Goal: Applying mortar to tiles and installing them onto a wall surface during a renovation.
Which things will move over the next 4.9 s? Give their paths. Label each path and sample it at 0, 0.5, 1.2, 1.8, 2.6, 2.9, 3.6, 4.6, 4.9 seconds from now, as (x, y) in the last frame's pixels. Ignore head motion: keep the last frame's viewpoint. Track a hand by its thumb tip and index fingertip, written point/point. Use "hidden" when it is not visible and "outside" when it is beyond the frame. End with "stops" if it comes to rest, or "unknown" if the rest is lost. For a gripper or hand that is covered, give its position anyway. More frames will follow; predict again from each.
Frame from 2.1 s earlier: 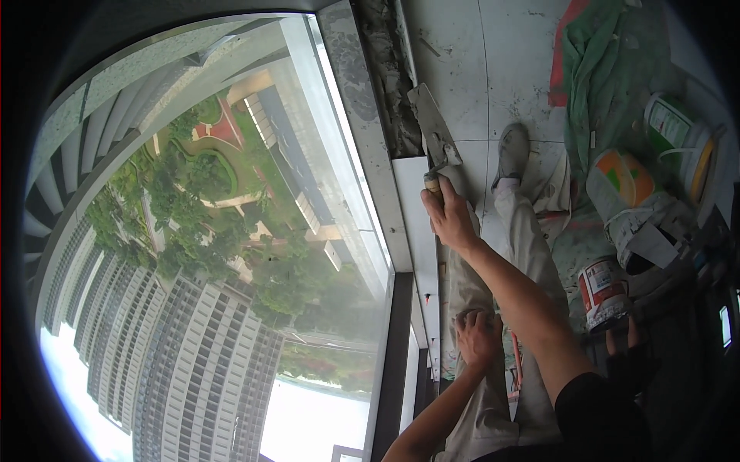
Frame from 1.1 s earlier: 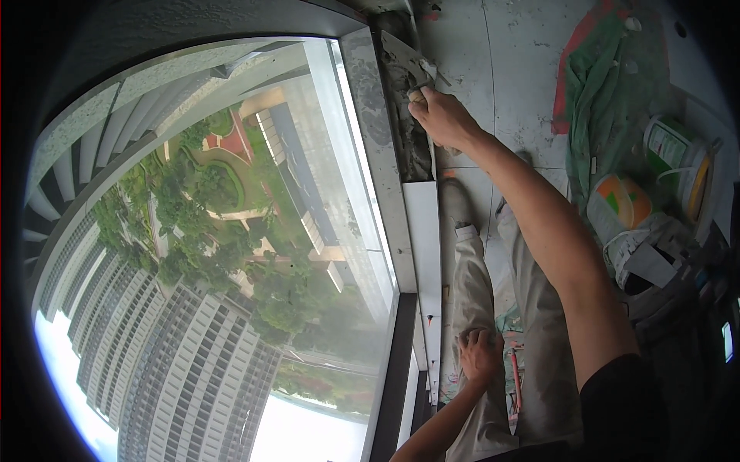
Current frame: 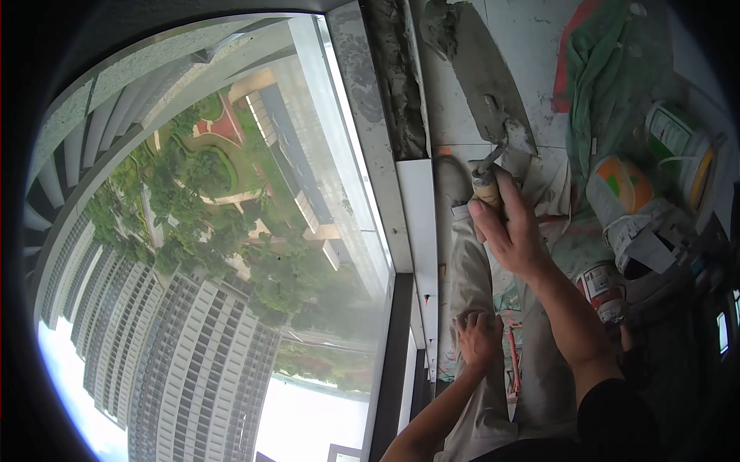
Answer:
steel trowel with wooden handle: (495, 115) (441, 148) (604, 234) (602, 360) (570, 316) (573, 341) (587, 354) (605, 340) (599, 323)
long narrow white tile: (651, 251) (651, 251) (651, 251) (651, 251) (656, 243) (657, 233) (662, 252) (605, 330) (598, 329)
left hand: (497, 318)/(488, 316) (492, 320)/(483, 316) (508, 306)/(494, 298) (501, 299)/(496, 287) (640, 268)/(656, 259) (643, 251)/(667, 246) (650, 270)/(673, 265) (618, 337)/(604, 328) (613, 325)/(603, 324)
right hand: (470, 196)/(473, 176) (424, 205)/(435, 199) (590, 280)/(582, 273) (586, 373)/(579, 371) (561, 319)/(560, 321) (564, 352)/(562, 352) (584, 360)/(579, 363) (599, 348)/(595, 348) (592, 327)/(592, 326)

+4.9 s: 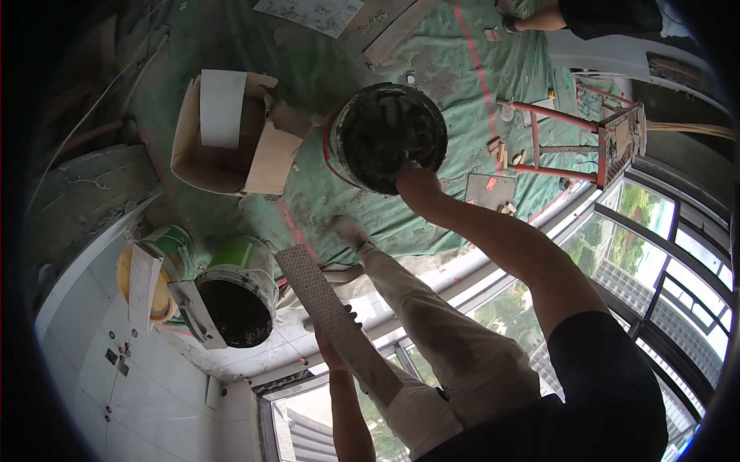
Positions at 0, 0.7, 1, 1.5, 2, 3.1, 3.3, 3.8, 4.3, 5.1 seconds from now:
steel trowel with wooden handle: (407, 152) (416, 153) (409, 168) (411, 169) (398, 180) (401, 184) (426, 221) (478, 247) (525, 432) hidden
long narrow white tile: (336, 322) (340, 323) (331, 316) (333, 294) (324, 253) (326, 305) (328, 330) outside outside outside
left hand: (316, 321)/(334, 305) (327, 329)/(343, 313) (318, 323)/(334, 306) (315, 305)/(335, 282) (299, 264)/(335, 240) (295, 315)/(338, 292) (291, 344)/(337, 314) outside outside outside
right hand: (409, 183)/(412, 173) (443, 182)/(447, 181) (431, 198)/(431, 195) (416, 199)/(422, 193) (413, 200)/(416, 207) (406, 213)/(413, 206) (433, 245)/(437, 235) (471, 273)/(478, 278) (524, 420)/(541, 397) unknown

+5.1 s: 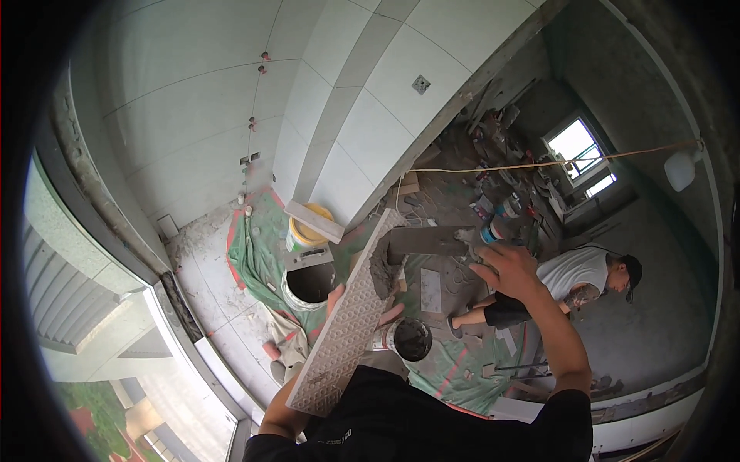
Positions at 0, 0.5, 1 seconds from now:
steel trowel with wooden handle: (445, 243) (450, 246) (460, 216)
long narrow white tile: (348, 315) (353, 316) (371, 316)
left hand: (340, 282)/(378, 267) (353, 282)/(392, 265) (368, 281)/(403, 273)
right hand: (476, 268)/(480, 249) (483, 265)/(483, 265) (487, 243)/(489, 244)

